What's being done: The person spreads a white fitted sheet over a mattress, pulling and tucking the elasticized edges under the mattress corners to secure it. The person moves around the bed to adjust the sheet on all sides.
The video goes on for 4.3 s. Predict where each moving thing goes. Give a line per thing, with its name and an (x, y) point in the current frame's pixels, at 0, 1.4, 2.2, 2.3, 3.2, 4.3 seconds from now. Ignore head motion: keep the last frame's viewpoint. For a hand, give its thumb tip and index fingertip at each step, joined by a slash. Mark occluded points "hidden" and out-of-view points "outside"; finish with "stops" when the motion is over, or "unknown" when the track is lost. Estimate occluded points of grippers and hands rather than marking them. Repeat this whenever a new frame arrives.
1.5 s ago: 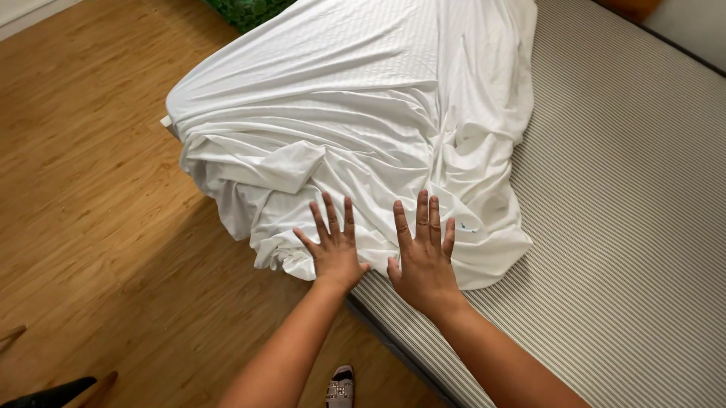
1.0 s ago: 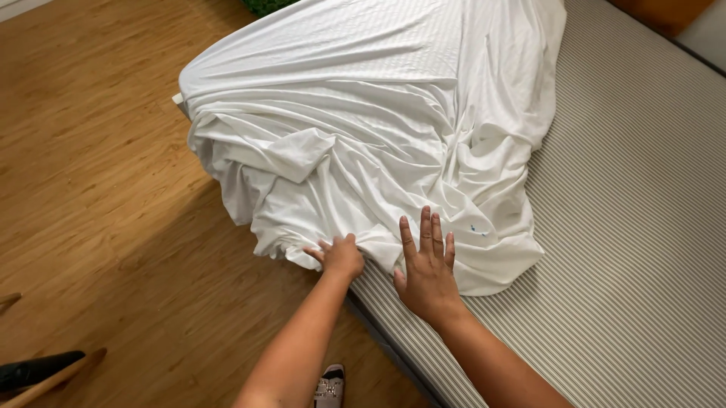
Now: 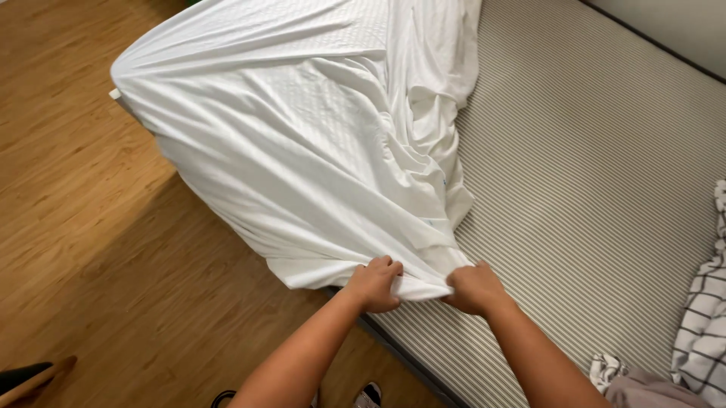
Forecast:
white fitted sheet: (323, 136) (308, 132) (310, 147) (310, 146) (314, 143) (357, 166)
left hand: (399, 300)/(399, 275) (389, 250)/(385, 256) (439, 293)/(413, 270) (432, 289)/(411, 275) (394, 330)/(395, 319) (549, 334)/(505, 285)
right hand: (441, 304)/(454, 297) (447, 286)/(441, 274) (451, 301)/(435, 288) (452, 294)/(432, 283) (492, 294)/(479, 277) (554, 340)/(534, 328)

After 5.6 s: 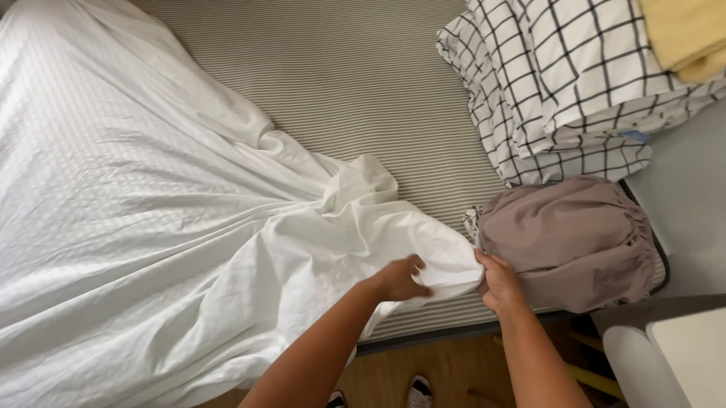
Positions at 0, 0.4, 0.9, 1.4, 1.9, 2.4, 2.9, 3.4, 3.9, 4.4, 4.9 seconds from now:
white fitted sheet: (170, 232) (213, 224) (241, 234) (235, 227) (213, 225) (209, 244) (211, 254) (210, 229) (222, 214) (254, 221) (263, 216)
left hand: (428, 291)/(418, 262) (430, 330)/(429, 318) (463, 334)/(462, 306) (449, 299)/(433, 301) (456, 281)/(436, 291) (479, 315)/(457, 330) (477, 324)/(452, 339) (434, 350)/(436, 336) (338, 355)/(366, 342) (364, 363)/(386, 350) (377, 350)/(386, 341)
right hand: (478, 250)/(470, 251) (533, 254)/(545, 258) (598, 223)/(610, 229) (505, 227)/(503, 228) (467, 284)/(463, 276) (386, 374)/(378, 369) (375, 379)/(361, 386) (446, 353)/(429, 356) (420, 338)/(401, 332) (455, 371)/(436, 366) (439, 359)/(420, 359)

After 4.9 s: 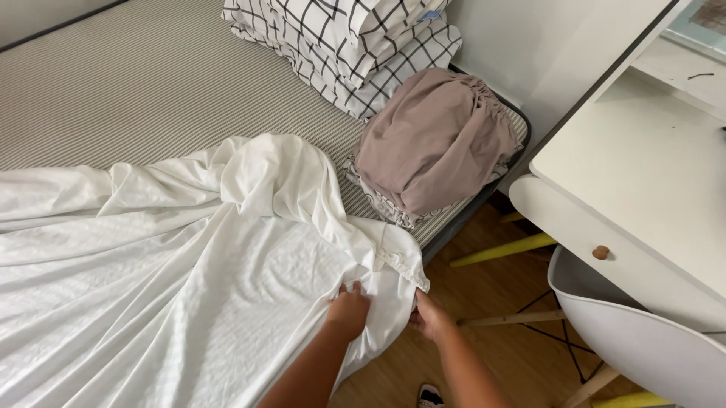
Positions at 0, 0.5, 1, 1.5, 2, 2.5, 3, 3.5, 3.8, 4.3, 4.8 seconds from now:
white fitted sheet: (176, 272) (157, 287) (93, 314) (22, 350) (11, 384) outside outside outside outside outside (14, 399)
left hand: (357, 312)/(361, 300) (302, 267)/(302, 258) (293, 293)/(289, 277) (291, 362)/(277, 359) (254, 383)/(255, 377) (133, 344)/(133, 348) (226, 383)/(218, 362) (216, 406)/(215, 401) (182, 383)/(179, 380) (219, 392)/(209, 379) (232, 396)/(199, 367)
right hand: (413, 284)/(401, 296) (404, 280)/(388, 287) (384, 267)/(373, 280) (340, 249)/(328, 254) (340, 237)/(333, 243) (339, 242)/(338, 252) (342, 248)/(340, 256) (345, 249)/(344, 259) (348, 250)/(349, 260) (349, 252)/(346, 261) (369, 269)/(366, 275)

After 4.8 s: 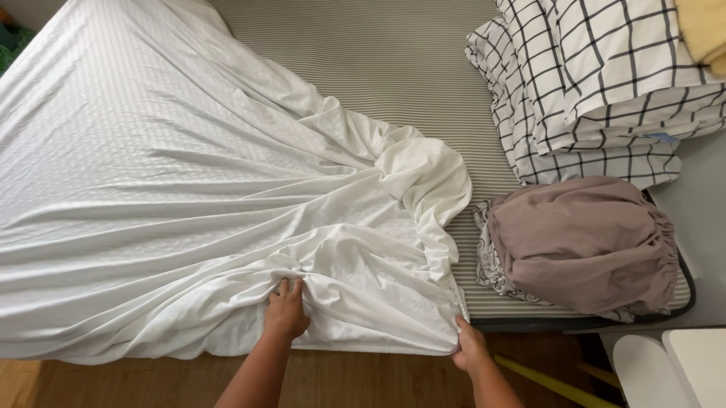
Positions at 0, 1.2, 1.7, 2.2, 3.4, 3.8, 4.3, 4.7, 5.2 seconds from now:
white fitted sheet: (198, 204) (256, 203) (268, 199) (270, 196) (298, 216) (291, 215) (290, 219) (277, 222) (274, 223)
left hand: (304, 318)/(299, 278) (409, 329)/(427, 291) (401, 342)/(428, 295) (404, 332)/(427, 291) (426, 317)/(420, 282) (433, 327)/(433, 290) (432, 330)/(431, 290) (434, 336)/(427, 294) (436, 348)/(423, 306)
right hand: (459, 315)/(450, 317) (481, 355)/(478, 354) (470, 339)/(461, 332) (466, 329)/(458, 321) (476, 337)/(460, 327) (481, 344)/(464, 332) (483, 348)/(465, 340) (478, 344)/(462, 342) (473, 330)/(466, 326)

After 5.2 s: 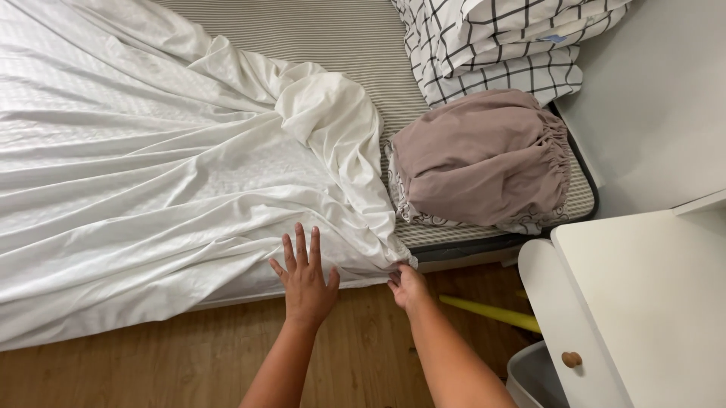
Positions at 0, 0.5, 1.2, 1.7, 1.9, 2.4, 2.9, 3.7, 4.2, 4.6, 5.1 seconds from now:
white fitted sheet: (170, 176) (171, 166) (183, 170) (189, 165) (189, 167) (188, 166) (182, 169) (186, 172) (183, 172) (182, 175) (177, 180)
left hand: (334, 270)/(314, 228) (348, 292)/(340, 274) (337, 271)/(334, 267) (339, 268)/(341, 262) (337, 258)/(342, 255) (351, 277)/(351, 274) (325, 280)/(326, 275) (314, 264)/(313, 257) (349, 268)/(344, 265) (368, 279)/(359, 263) (369, 287)/(362, 274)
right hand: (400, 263)/(396, 261) (398, 279)/(399, 268) (403, 265)/(399, 257) (406, 262)/(392, 248) (406, 259)/(389, 245) (401, 259)/(398, 248) (408, 255)/(399, 246) (415, 256)/(402, 246) (385, 276)/(382, 278) (347, 253)/(357, 236) (423, 234)/(417, 231)

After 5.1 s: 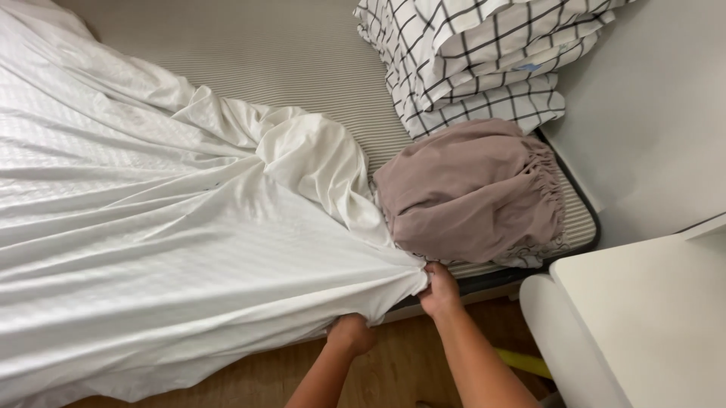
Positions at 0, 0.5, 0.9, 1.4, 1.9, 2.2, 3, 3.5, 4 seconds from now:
white fitted sheet: (159, 221) (163, 218) (249, 190) stops
folded mauve and patterned sheet bundle: (468, 193) (462, 200) (457, 191) (464, 133) (461, 152) (465, 147) (471, 126) (486, 13) (419, 160)
left hand: (372, 329)/(363, 314) (377, 307)/(360, 307) (389, 224)/(368, 229) (410, 177)/(389, 169) (407, 195)/(391, 162) (409, 196)/(396, 153) (420, 173)/(419, 176) (428, 146)/(434, 156) (383, 187)/(386, 188)
right hand: (428, 262)/(421, 259) (457, 247)/(440, 256) (443, 238)/(424, 244) (450, 220)/(436, 231) (447, 243)/(436, 251) (447, 236)/(433, 241) (470, 239)/(450, 234) (373, 275)/(376, 269) (362, 293)/(380, 280)

